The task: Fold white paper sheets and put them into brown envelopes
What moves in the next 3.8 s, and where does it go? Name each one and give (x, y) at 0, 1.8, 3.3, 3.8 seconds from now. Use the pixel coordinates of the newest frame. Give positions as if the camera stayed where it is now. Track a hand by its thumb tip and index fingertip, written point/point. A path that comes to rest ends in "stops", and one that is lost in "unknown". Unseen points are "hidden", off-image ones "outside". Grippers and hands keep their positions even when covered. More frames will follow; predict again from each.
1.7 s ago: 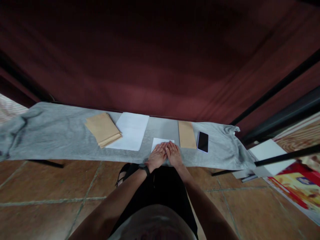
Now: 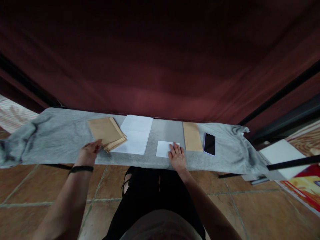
brown envelope: (104, 131) (147, 141) (149, 140) (152, 139)
left hand: (104, 141)/(100, 142) (158, 163)/(160, 150) (158, 156)/(155, 149) (156, 154)/(156, 151)
right hand: (170, 153)/(170, 145) (157, 153)/(157, 151) (161, 154)/(160, 151) (161, 153)/(161, 153)

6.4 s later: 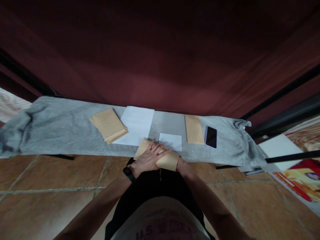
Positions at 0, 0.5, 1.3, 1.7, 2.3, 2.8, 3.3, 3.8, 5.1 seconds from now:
brown envelope: (157, 155) (155, 154) (141, 146) (139, 146) (139, 146) (139, 146) (139, 147) (146, 147) (164, 137)
left hand: (160, 166)/(170, 151) (155, 165)/(165, 148) (143, 154)/(147, 136) (142, 155)/(145, 136) (143, 154)/(143, 135) (144, 155)/(142, 135) (145, 157)/(143, 136) (150, 157)/(151, 136) (161, 149)/(153, 132)

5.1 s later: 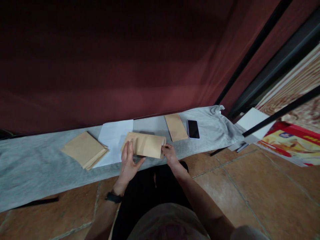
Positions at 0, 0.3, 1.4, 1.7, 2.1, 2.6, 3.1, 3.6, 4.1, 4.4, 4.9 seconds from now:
brown envelope: (145, 145) (145, 141) (148, 139) stops
left hand: (145, 158)/(132, 143) (149, 154)/(149, 155) (146, 148)/(143, 142) (156, 133)/(154, 127) (157, 138)/(158, 131) (158, 157)/(158, 149) (155, 159)/(157, 152) (153, 160)/(157, 152) (152, 160)/(155, 154) (150, 157)/(153, 152) (155, 133)/(154, 127)

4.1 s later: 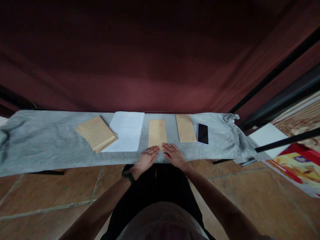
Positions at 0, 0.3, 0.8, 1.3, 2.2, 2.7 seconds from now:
left hand: (157, 156)/(161, 150) (157, 153)/(160, 149) (164, 130)/(164, 124) (162, 142)/(165, 137) (151, 150)/(156, 145) (160, 158)/(163, 148)

